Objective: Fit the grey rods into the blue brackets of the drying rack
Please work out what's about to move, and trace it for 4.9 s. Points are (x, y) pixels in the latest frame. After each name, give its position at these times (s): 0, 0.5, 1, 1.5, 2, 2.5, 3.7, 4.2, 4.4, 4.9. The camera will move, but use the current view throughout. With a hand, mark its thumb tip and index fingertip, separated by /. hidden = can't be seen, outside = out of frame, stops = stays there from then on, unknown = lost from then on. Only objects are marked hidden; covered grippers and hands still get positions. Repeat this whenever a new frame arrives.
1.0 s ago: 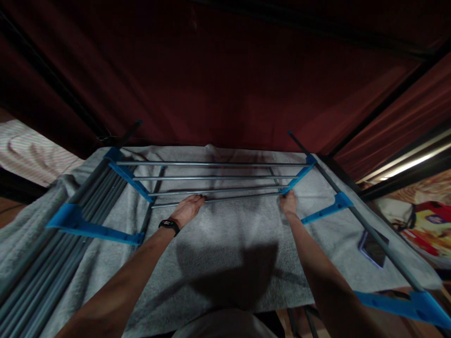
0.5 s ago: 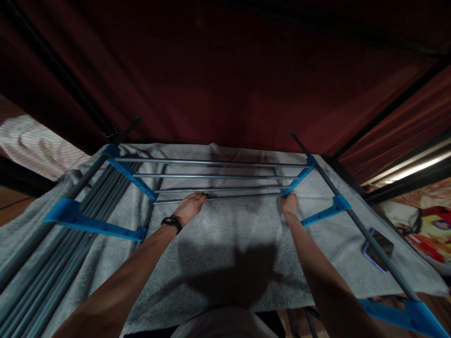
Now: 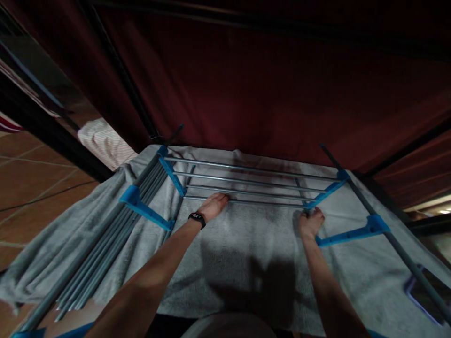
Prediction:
right hand: (301, 215)/(310, 207) (252, 206)/(244, 200) (251, 205)/(245, 202) (252, 204)/(246, 201) (252, 204)/(246, 202) (252, 205)/(246, 202) (251, 202)/(245, 199) (257, 206)/(250, 199) (290, 213)/(286, 207) (310, 210)/(306, 208)

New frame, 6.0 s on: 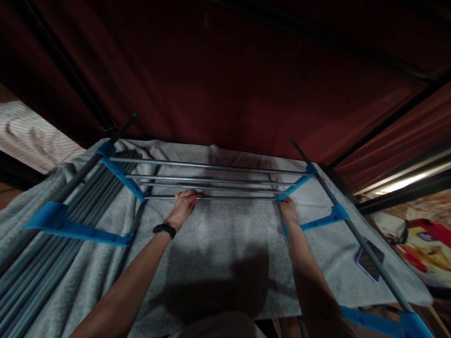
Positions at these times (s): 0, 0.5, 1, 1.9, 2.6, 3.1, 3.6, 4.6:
left hand: (197, 200)/(203, 199) (196, 200)/(202, 199) (195, 200)/(201, 199) (142, 202)/(142, 194) (141, 203)/(139, 195) (141, 203)/(141, 197) (144, 195)/(125, 183) (136, 183)/(133, 182)
right hand: (280, 203)/(277, 199) (280, 203)/(276, 200) (278, 204)/(275, 198) (277, 203)/(275, 199) (278, 205)/(278, 202) (275, 206)/(276, 202) (268, 207)/(273, 195) (215, 194)/(210, 182)

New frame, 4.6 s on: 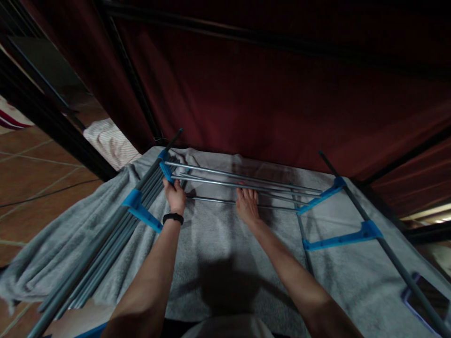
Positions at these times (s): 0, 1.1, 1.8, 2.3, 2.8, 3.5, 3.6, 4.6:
left hand: (177, 182)/(175, 181) (181, 190)/(179, 183) (182, 191)/(181, 184) (182, 191)/(181, 186) (182, 189)/(180, 186) (182, 186)/(179, 186) (182, 184)/(179, 186) (185, 190)/(182, 185)
right hand: (239, 198)/(235, 187) (233, 199)/(229, 195) stops

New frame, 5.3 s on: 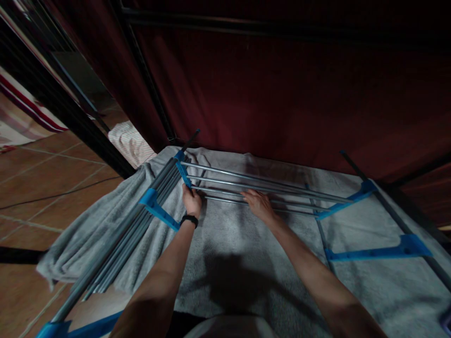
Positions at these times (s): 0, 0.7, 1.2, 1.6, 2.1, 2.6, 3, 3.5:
right hand: (245, 200)/(240, 195) (246, 200)/(241, 196) (239, 199)/(242, 198) (238, 198)/(242, 198) (238, 198)/(240, 195) (277, 197)/(274, 195) (319, 189)/(317, 196) (317, 192)/(320, 193)

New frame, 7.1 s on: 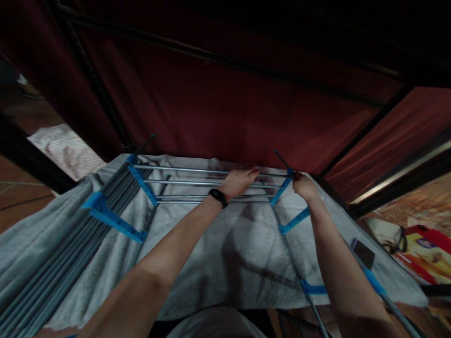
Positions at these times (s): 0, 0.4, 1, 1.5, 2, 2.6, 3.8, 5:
drying rack with blue brackets: (215, 184) (217, 186) (220, 186) (221, 186) stops
left hand: (251, 181)/(259, 174) (178, 206)/(182, 202) (163, 205)/(157, 195) (157, 205)/(153, 200) (156, 207)/(151, 201) (157, 210)/(150, 204) stops
right hand: (293, 179)/(293, 177) (278, 200)/(275, 195) (271, 204)/(272, 200) (271, 202)/(271, 202) (272, 204)/(272, 202) (273, 204)/(272, 201) (275, 209)/(274, 204) unknown

